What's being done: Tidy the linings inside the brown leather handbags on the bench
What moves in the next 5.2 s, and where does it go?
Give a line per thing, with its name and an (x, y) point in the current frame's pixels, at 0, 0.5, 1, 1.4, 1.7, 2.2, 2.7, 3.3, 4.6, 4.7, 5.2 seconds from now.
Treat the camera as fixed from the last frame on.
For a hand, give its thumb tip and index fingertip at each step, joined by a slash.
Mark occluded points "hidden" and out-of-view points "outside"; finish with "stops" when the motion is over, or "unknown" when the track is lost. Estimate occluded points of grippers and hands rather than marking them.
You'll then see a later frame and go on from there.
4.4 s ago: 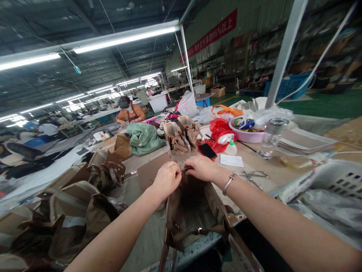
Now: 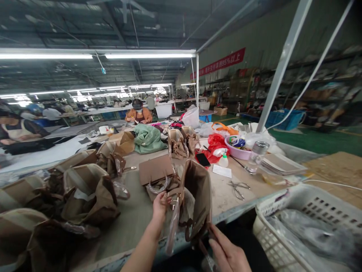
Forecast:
brown leather handbag: (192, 200) (175, 195) (192, 196) (194, 198) (187, 202) (194, 214) (193, 219) (184, 239) (204, 261) (210, 263) (206, 221)
left hand: (170, 188)/(173, 191) (169, 197)/(165, 182) (164, 181)/(164, 181) (166, 186)/(169, 183) (164, 187)/(165, 184) (168, 197)/(169, 196) (163, 204)/(166, 204) (179, 205)/(176, 203) (192, 235)/(192, 239) (192, 235)/(192, 237) unknown
right hand: (213, 245)/(206, 226) (190, 233)/(191, 216) (251, 183)/(243, 170) (241, 173)/(239, 166) (233, 194)/(231, 184) (213, 224)/(216, 227) (213, 227)/(215, 232) (219, 228)/(218, 232) (246, 244)/(246, 248) (247, 242)/(247, 248) (240, 226)/(231, 220)

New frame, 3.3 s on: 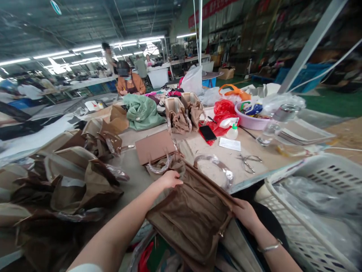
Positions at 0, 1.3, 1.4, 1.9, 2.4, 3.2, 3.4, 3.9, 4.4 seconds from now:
brown leather handbag: (191, 215) (215, 242) (222, 244) (219, 209) (205, 185) (207, 194) (208, 195) (209, 191) (212, 190)
left hand: (184, 183)/(181, 182) (200, 216)/(199, 217) (201, 217)/(200, 216) unknown
right hand: (228, 204)/(226, 207) (264, 227)/(262, 229) (265, 225)/(263, 228) (264, 215)/(250, 204) (228, 161)/(232, 163) (218, 160)/(209, 159) (216, 160)/(211, 159) (211, 155)/(212, 158) (214, 154)/(214, 155)

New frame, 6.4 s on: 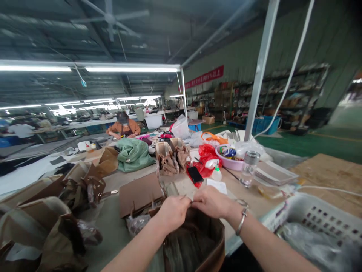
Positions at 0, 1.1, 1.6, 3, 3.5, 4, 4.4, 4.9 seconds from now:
brown leather handbag: (192, 238) (187, 249) (193, 242) hidden hidden hidden hidden hidden
brown leather handbag: (141, 200) (141, 200) (141, 200) (141, 200) (150, 209) (159, 221) outside outside
left hand: (188, 203)/(188, 207) (182, 204)/(181, 203) (144, 259)/(154, 241) (200, 226)/(195, 208) (147, 193)/(146, 197) (84, 170)/(86, 170) (63, 216)/(66, 215) (96, 206)/(94, 208)
right hand: (193, 203)/(200, 207) outside outside unknown

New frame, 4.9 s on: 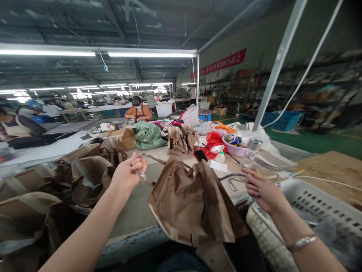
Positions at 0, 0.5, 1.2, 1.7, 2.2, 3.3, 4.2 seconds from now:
brown leather handbag: (192, 202) (185, 160) (167, 164) (165, 154) (178, 135) (173, 130) (176, 130)
left hand: (136, 152)/(136, 152) (151, 165)/(153, 164) (167, 174)/(169, 172) (168, 173)/(170, 172) (174, 167)/(176, 165) (172, 158)/(173, 160) (172, 156)/(173, 161)
right hand: (245, 174)/(241, 169) (205, 201)/(200, 187) (175, 201)/(169, 202) (177, 169)/(181, 168) (187, 159)/(189, 162) (181, 151)/(184, 156) (181, 150)/(185, 155)

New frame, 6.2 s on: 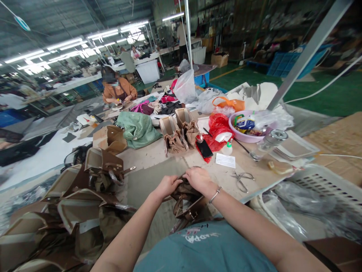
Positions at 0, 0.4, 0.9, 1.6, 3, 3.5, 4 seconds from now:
brown leather handbag: (188, 198) (188, 196) (189, 192) (191, 192) (194, 190) (191, 190) (190, 192)
left hand: (182, 180)/(179, 186) (180, 179)/(178, 185) (180, 178)/(177, 185) (181, 179)/(180, 184) (188, 173)/(187, 177) (187, 172)/(187, 176) (186, 178)/(186, 175)
right hand: (185, 176)/(189, 178) (186, 175)/(190, 176) (195, 171)/(197, 173) (195, 168)/(198, 169) (194, 168)/(196, 168) (191, 170)/(196, 169) (193, 171)/(199, 171)

